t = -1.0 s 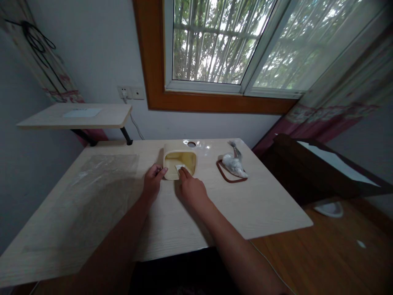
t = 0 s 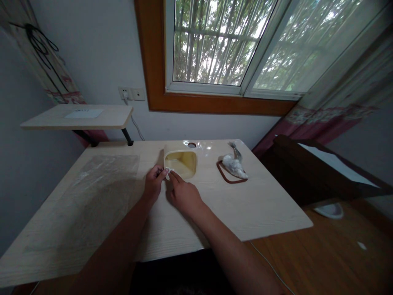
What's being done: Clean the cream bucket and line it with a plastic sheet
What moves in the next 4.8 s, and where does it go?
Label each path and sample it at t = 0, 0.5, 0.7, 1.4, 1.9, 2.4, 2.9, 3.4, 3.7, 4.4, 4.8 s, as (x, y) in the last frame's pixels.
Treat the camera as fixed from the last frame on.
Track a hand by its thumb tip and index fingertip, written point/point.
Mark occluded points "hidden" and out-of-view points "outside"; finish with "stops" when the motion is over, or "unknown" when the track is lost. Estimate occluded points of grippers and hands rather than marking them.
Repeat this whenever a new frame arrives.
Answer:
small white wipe: (169, 172) (176, 170) (169, 170) (170, 164) hidden hidden hidden (169, 163) (169, 165) (169, 162) hidden
right hand: (173, 191)/(170, 173) (180, 181)/(178, 177) (170, 176)/(173, 175) (170, 169)/(174, 168) (176, 168)/(179, 167) (175, 166)/(179, 159) (173, 167)/(178, 164) (170, 167)/(173, 163) (169, 169)/(168, 162) (170, 164)/(173, 162) (174, 165)/(177, 166)

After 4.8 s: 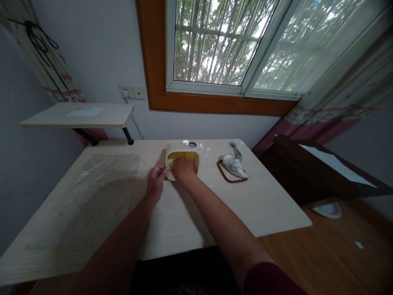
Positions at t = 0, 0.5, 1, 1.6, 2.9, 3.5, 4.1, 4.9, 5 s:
right hand: (175, 164)/(177, 166) (177, 164)/(180, 160) (174, 166)/(178, 165) (171, 167)/(173, 165) (175, 181)/(170, 175) (172, 172)/(171, 170) (171, 168)/(172, 167) (176, 170)/(178, 169) (176, 170)/(178, 168)

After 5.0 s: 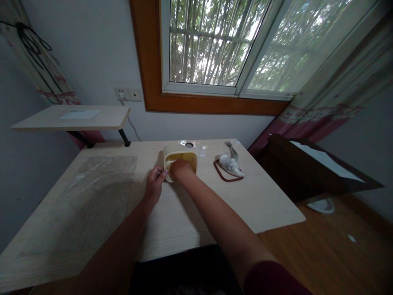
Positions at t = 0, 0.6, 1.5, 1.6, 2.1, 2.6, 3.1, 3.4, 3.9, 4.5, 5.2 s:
small white wipe: hidden hidden (166, 164) (166, 164) (168, 168) (169, 176) (173, 174) (172, 172) (172, 169) (179, 168) (167, 173)
right hand: (173, 171)/(175, 169) (173, 168)/(177, 165) (169, 169)/(171, 168) (168, 169)/(169, 168) (171, 175)/(168, 172) (180, 188)/(171, 178) (180, 190)/(174, 175) (175, 187)/(173, 173) (175, 184)/(173, 171) (180, 184)/(179, 171) (171, 189)/(168, 174)

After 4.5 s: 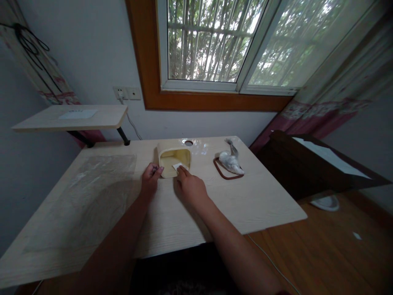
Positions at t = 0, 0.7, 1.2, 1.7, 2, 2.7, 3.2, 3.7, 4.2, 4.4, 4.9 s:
small white wipe: (177, 166) (165, 171) (165, 170) (167, 170) (173, 167) (176, 167) (174, 169) (173, 170) (173, 171) (165, 175) (166, 173)
right hand: (178, 182)/(177, 169) (170, 187)/(167, 172) (169, 187)/(166, 172) (170, 186)/(169, 171) (176, 183)/(174, 169) (178, 184)/(177, 170) (175, 187)/(174, 172) (175, 187)/(173, 172) (175, 189)/(173, 173) (170, 192)/(167, 175) (171, 190)/(168, 174)

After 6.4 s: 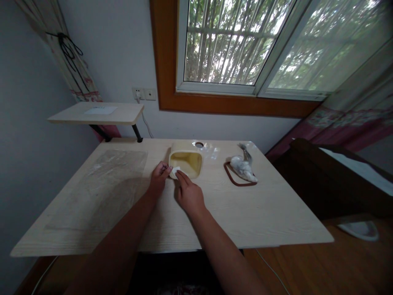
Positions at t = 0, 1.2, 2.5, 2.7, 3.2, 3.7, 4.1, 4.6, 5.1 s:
cream plastic bucket: (186, 161) (186, 161) (181, 156) (179, 153) (173, 155) (173, 153) (176, 153) (178, 154) (179, 154)
small white wipe: (175, 171) (181, 170) (175, 168) (177, 166) (179, 164) (183, 158) (180, 163) (170, 165) (172, 165)
left hand: (172, 167)/(168, 171) (171, 167)/(167, 170) (168, 163)/(167, 167) (168, 163)/(167, 167) (157, 158)/(152, 159) (160, 159)/(156, 162) (163, 161)/(160, 164) (167, 163)/(164, 168) (168, 163)/(164, 168)
right hand: (182, 187)/(178, 172) (184, 186)/(181, 172) (182, 178)/(176, 171) (184, 174)/(178, 169) (185, 171)/(179, 170) (189, 165)/(186, 166) (187, 174)/(182, 169) (173, 180)/(171, 166) (175, 180)/(173, 166)

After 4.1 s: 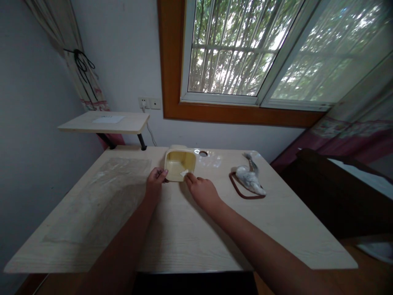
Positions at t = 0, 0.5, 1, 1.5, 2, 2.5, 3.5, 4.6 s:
small white wipe: (185, 173) (174, 175) (176, 175) (181, 174) stops
right hand: (192, 185)/(187, 180) (177, 191)/(176, 176) (179, 191)/(178, 176) (184, 191)/(182, 177) (184, 192)/(183, 177) (185, 191)/(183, 176) (184, 192)/(183, 177) (182, 191)/(183, 178)

